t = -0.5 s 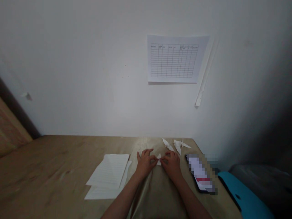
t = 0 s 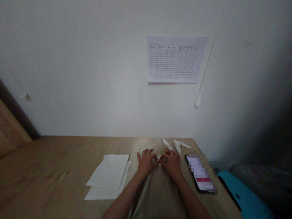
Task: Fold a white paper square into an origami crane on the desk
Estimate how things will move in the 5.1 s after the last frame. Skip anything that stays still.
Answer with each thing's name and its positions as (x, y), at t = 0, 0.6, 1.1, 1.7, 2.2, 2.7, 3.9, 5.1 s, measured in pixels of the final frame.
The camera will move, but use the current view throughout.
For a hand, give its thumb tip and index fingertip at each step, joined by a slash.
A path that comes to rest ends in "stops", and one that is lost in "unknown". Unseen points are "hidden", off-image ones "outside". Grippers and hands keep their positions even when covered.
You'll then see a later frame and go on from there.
right hand: (162, 161)/(161, 159) (160, 164)/(161, 157) (162, 165)/(160, 158) (163, 163)/(161, 157) (163, 163)/(162, 159) (163, 163)/(161, 159) (164, 165)/(160, 165) (163, 166)/(160, 166)

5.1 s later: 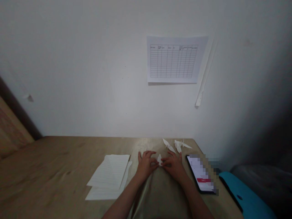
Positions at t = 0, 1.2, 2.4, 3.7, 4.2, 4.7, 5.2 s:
folded white origami paper: (160, 160) (160, 160) (159, 160) (160, 162) (160, 161) (168, 158) (161, 159)
left hand: (158, 166)/(159, 165) (158, 166)/(158, 165) (158, 167)/(159, 164) (158, 165)/(157, 156) (158, 164)/(158, 156) (157, 164)/(157, 154) (156, 161)/(156, 153)
right hand: (163, 166)/(161, 167) (164, 163)/(160, 164) (163, 165)/(160, 164) (162, 164)/(161, 158) (164, 163)/(161, 155) (171, 156)/(166, 151) (164, 159)/(160, 159)

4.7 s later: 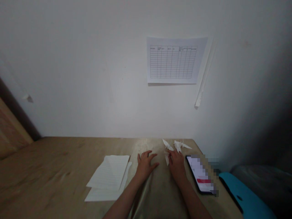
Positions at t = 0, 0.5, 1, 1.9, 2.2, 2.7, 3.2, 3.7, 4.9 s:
folded white origami paper: (167, 158) (161, 159) (161, 163) (161, 165) (161, 164) (161, 164) (161, 164) (161, 165) (161, 166)
left hand: (157, 164)/(157, 155) (156, 162)/(156, 153) (155, 163)/(156, 160) (160, 170)/(159, 159) (159, 168)/(159, 160) (159, 167)/(159, 160) (158, 165)/(159, 164) (158, 166)/(159, 165) (160, 172)/(160, 169)
right hand: (170, 156)/(166, 152) (164, 160)/(160, 160) (166, 164)/(160, 161) (164, 165)/(162, 161) (164, 164)/(163, 161) (165, 165)/(164, 160) (165, 164)/(162, 161) (166, 165)/(162, 167) (166, 167)/(161, 169)

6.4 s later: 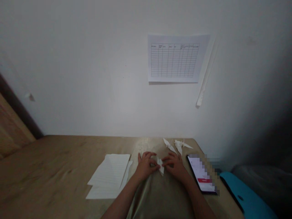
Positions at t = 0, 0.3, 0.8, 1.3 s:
left hand: (160, 168)/(158, 169) (159, 169)/(160, 163) (159, 169)/(159, 161) (161, 164)/(162, 159)
right hand: (166, 166)/(163, 168) (163, 168)/(162, 162) (164, 165)/(163, 159) (164, 157)/(164, 158)

